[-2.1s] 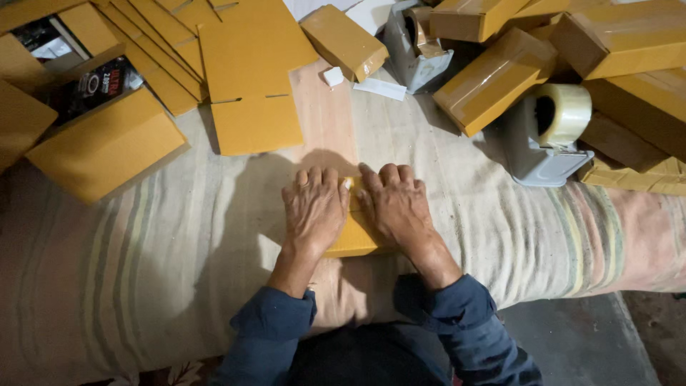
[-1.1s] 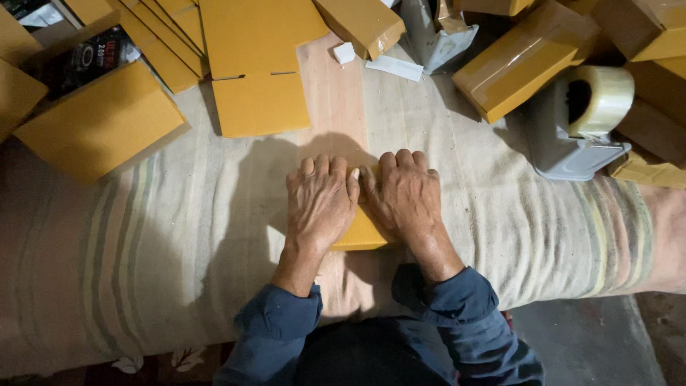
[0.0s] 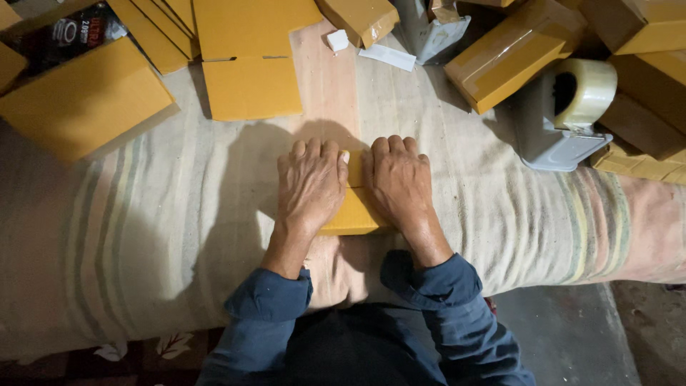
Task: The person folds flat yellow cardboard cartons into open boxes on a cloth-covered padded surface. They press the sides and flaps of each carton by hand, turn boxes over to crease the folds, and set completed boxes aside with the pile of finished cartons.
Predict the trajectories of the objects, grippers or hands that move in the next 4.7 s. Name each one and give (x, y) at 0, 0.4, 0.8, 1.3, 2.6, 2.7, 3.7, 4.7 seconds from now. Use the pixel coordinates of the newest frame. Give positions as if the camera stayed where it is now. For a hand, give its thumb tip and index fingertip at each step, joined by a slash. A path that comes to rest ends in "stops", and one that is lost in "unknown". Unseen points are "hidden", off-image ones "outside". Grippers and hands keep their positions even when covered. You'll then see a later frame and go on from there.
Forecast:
left hand: (344, 156)/(331, 158) (352, 158)/(334, 160) (350, 159)/(333, 160) (346, 160)/(332, 160) (346, 161)/(332, 160) (343, 160)/(331, 160) (338, 159)/(328, 159) (331, 174)/(306, 137)
right hand: (364, 154)/(380, 157) (359, 158)/(382, 158) (358, 159)/(381, 158) (370, 155)/(381, 158) (376, 156)/(386, 160) (373, 159)/(385, 163) (370, 162)/(384, 165) (377, 181)/(384, 145)

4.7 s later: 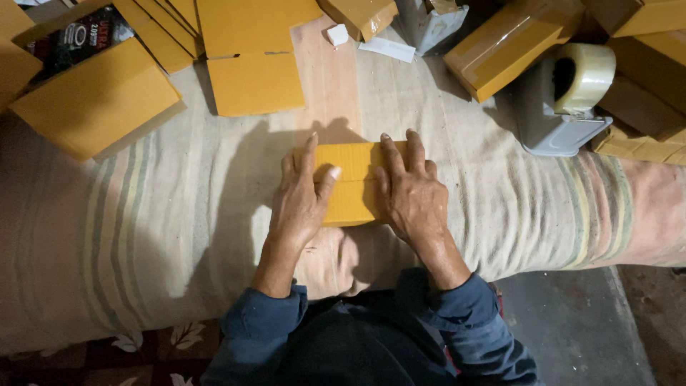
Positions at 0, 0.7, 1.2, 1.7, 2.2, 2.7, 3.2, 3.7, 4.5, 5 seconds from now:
yellow cardboard carton: (354, 183) (361, 174) (358, 171) (355, 168) (359, 164) (354, 168) (351, 170) (348, 168) (353, 172) (351, 174)
left hand: (335, 167)/(309, 131) (328, 209)/(317, 146) (296, 133)/(324, 152) (291, 126)/(313, 119) (339, 137)/(306, 118) (320, 140)/(310, 117) (287, 170)/(317, 135) (317, 156)/(320, 131) (342, 161)/(323, 133) (320, 142)/(305, 122)
right hand: (380, 172)/(387, 136) (403, 209)/(392, 147) (441, 180)/(423, 119) (390, 158)/(409, 152) (394, 144)/(413, 145) (394, 142)/(401, 121) (412, 183)/(395, 147) (376, 160)/(396, 132) stops

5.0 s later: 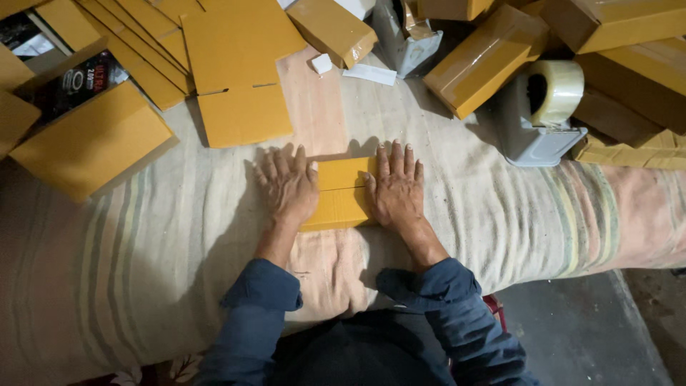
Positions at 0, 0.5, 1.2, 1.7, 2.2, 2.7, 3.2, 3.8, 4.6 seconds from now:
left hand: (312, 164)/(298, 146) (359, 166)/(347, 144) (366, 170)/(353, 145) (329, 171)/(315, 150) (329, 165)/(312, 164) (337, 164)/(336, 160) (340, 156)/(332, 160) (338, 155)/(329, 163) (339, 155)/(326, 161)
right hand: (366, 175)/(383, 146) (371, 176)/(383, 147) (372, 178)/(382, 148) (332, 173)/(347, 145) (366, 161)/(381, 153) (346, 160)/(354, 162) (349, 160)/(357, 161) (358, 157)/(363, 157) (359, 158)/(374, 159)

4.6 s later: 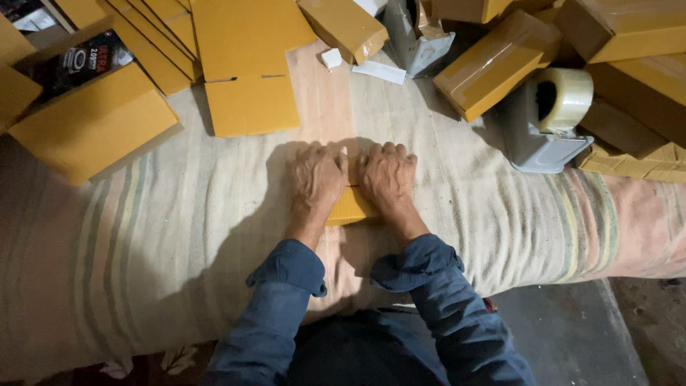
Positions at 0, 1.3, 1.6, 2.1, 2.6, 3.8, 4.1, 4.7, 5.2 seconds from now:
left hand: (342, 152)/(328, 157) (341, 179)/(328, 151) (336, 184)/(324, 153) (338, 179)/(321, 155) (334, 176)/(322, 151) (334, 173)/(322, 154) (333, 170)/(321, 153) (331, 175)/(321, 152) (337, 171)/(320, 153)
right hand: (361, 155)/(376, 158) (363, 175)/(376, 148) (361, 182)/(374, 153) (365, 175)/(378, 153) (380, 171)/(383, 148) (367, 170)/(382, 150) stops

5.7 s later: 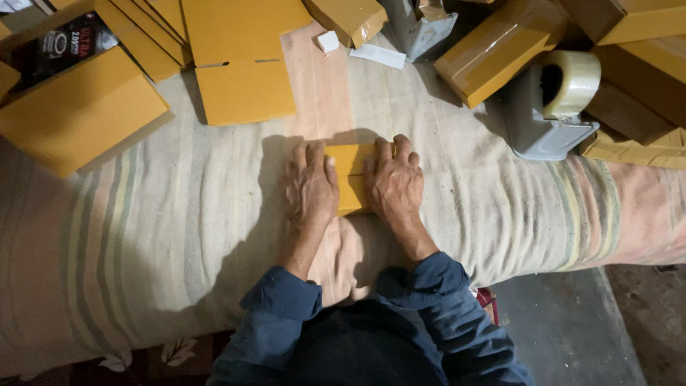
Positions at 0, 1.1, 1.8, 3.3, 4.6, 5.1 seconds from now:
yellow cardboard carton: (352, 178) (351, 181) (361, 180) (356, 182) (314, 148) hidden
left hand: (331, 159)/(319, 142) (342, 167)/(287, 139) (338, 173)/(304, 142) (306, 161)/(299, 149) (268, 118)/(253, 123) (132, 6)/outside
right hand: (368, 161)/(381, 139) (359, 162)/(381, 142) (401, 155)/(412, 139) (342, 164)/(357, 129) (421, 170)/(410, 157) (388, 182)/(389, 163)

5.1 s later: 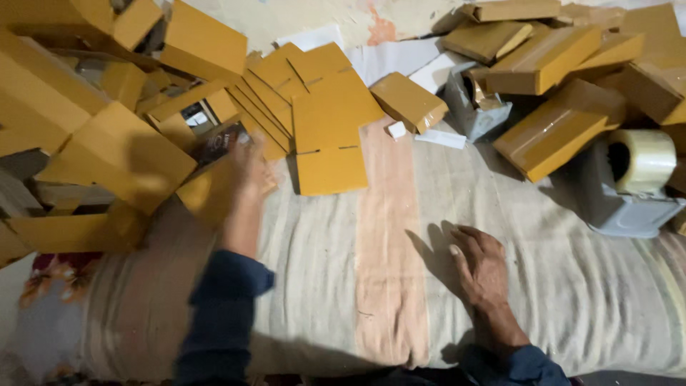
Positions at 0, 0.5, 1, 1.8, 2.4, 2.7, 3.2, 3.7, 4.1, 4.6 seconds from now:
yellow cardboard carton: (330, 131) (336, 131) (413, 204) (412, 229) (420, 229) (420, 230) (418, 232) (418, 231) (416, 226) (414, 224)
left hand: (260, 116)/(246, 112) (327, 167)/(329, 177) (336, 221)/(332, 224) (336, 212)/(359, 191) (383, 260)/(352, 194) (383, 248)/(359, 197) (391, 254)/(359, 203) (390, 256)/(364, 206) (396, 257)/(384, 217) (380, 246)/(392, 221)
right hand: (454, 250)/(455, 231) (445, 250)/(452, 230) (486, 243)/(508, 214) (469, 260)/(475, 229) (481, 272)/(493, 217) (479, 264)/(490, 215) (464, 247)/(478, 214) (460, 235)/(461, 221) (408, 236)/(403, 187) (455, 225)/(460, 215)

